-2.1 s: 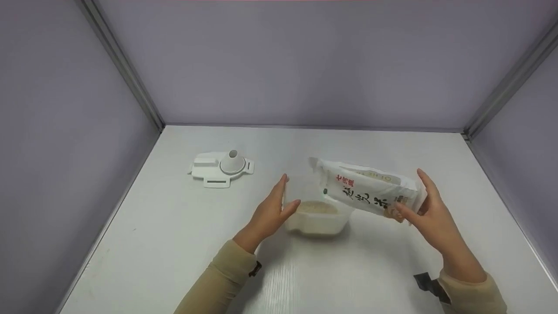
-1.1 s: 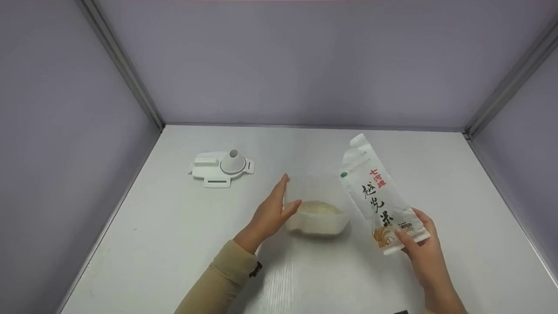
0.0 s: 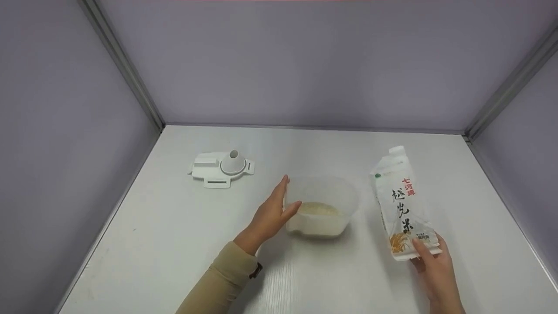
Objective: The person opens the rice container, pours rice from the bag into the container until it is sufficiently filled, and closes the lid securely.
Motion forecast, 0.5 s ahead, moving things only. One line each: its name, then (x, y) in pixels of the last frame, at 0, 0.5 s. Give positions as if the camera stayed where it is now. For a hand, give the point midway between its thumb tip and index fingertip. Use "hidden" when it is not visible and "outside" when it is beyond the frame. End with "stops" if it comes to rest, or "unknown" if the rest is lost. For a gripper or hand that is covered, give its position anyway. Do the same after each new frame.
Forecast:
white rice bag: (403, 206) (419, 206)

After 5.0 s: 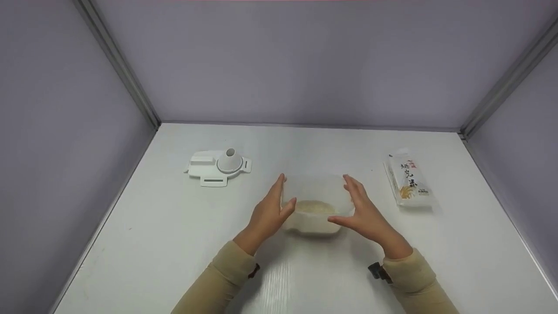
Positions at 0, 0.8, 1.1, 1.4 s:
left hand: (288, 186) (283, 186) (263, 181) unknown

